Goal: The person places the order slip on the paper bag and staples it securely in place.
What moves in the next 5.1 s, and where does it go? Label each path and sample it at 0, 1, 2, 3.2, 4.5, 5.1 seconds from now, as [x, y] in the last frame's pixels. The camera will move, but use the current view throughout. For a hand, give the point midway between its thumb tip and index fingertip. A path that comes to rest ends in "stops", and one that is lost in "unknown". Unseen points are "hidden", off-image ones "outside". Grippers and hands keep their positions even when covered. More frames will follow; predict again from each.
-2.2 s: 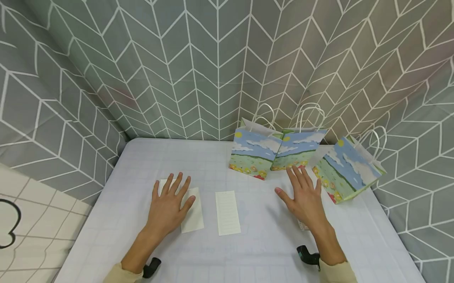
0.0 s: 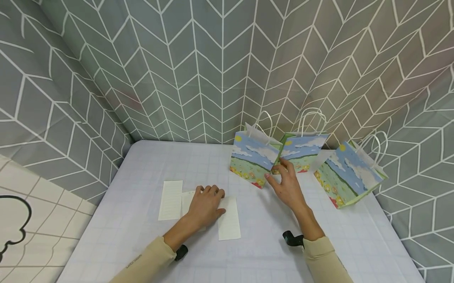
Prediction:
landscape-print paper bag: [254, 159] [252, 161] [246, 176] [238, 190] stops
white order slip: [228, 219] [228, 218] [236, 197] [235, 187] stops
left hand: [222, 206] [228, 200] [231, 191] [228, 178] [227, 171] [227, 172]
right hand: [268, 174] [267, 173] [265, 182] [260, 195] stops

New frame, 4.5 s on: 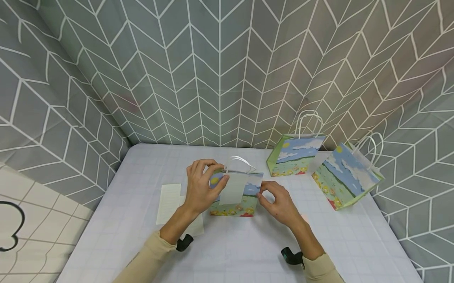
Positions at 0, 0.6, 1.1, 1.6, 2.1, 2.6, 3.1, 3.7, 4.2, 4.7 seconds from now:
right hand: [258, 198] [257, 195] [253, 176] [246, 177] [246, 177] [246, 177] [248, 177] [258, 182] [278, 190] [298, 204]

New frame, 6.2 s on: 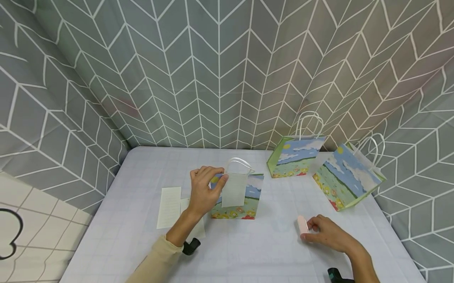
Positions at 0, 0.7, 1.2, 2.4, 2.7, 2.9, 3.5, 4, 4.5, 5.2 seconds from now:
small pink stapler: [302, 226] [301, 226] [295, 219] [278, 183] [276, 173] [272, 168] [253, 169] [244, 172] [239, 176] [241, 176]
right hand: [305, 235] [302, 232] [295, 222] [279, 183] [276, 173] [273, 168] [254, 168] [244, 168] [237, 172] [235, 175]

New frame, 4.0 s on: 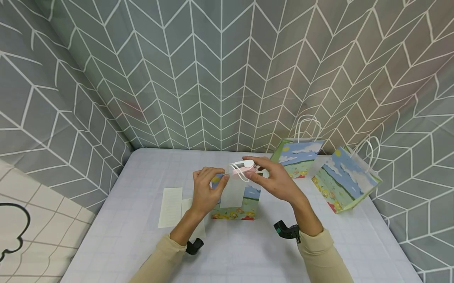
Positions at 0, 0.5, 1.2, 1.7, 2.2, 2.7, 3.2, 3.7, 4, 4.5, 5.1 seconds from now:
right hand: [244, 168] [237, 172] [235, 175] [233, 175] [231, 175] [229, 175] [230, 171] [234, 179] stops

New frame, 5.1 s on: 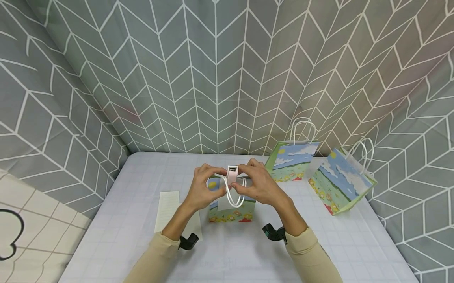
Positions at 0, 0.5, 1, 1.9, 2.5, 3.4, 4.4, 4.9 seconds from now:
small pink stapler: [232, 175] [232, 176] [232, 176] [232, 177] [232, 177] [232, 178] [233, 176] [243, 166]
right hand: [230, 182] [230, 182] [230, 183] [230, 183] [231, 185] [230, 184] [230, 181] [240, 175]

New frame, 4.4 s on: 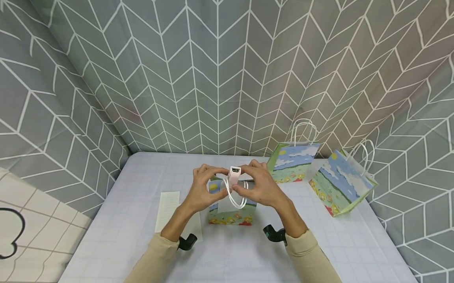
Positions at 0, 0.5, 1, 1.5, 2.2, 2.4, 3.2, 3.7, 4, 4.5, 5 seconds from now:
landscape-print paper bag: [232, 201] [233, 202] [233, 202] [232, 202] [232, 201] [232, 197] [220, 181] [212, 175] [205, 170] [195, 166] [183, 162]
white order slip: [229, 197] [230, 196] [230, 196] [229, 197] [229, 195] [229, 193] [218, 175] [209, 169] [203, 164] [192, 159] [179, 156]
small pink stapler: [234, 177] [244, 167] [256, 167] [266, 170] [277, 182] [277, 186] [274, 201] [276, 207] [279, 209] [283, 210] [286, 210]
left hand: [228, 182] [224, 182] [219, 179] [215, 183] [209, 188] [208, 186] [196, 172] [187, 166] [181, 162] [170, 158] [156, 156]
right hand: [231, 182] [241, 176] [252, 172] [263, 173] [275, 188] [276, 193] [272, 202] [275, 207] [277, 209] [282, 209] [286, 209]

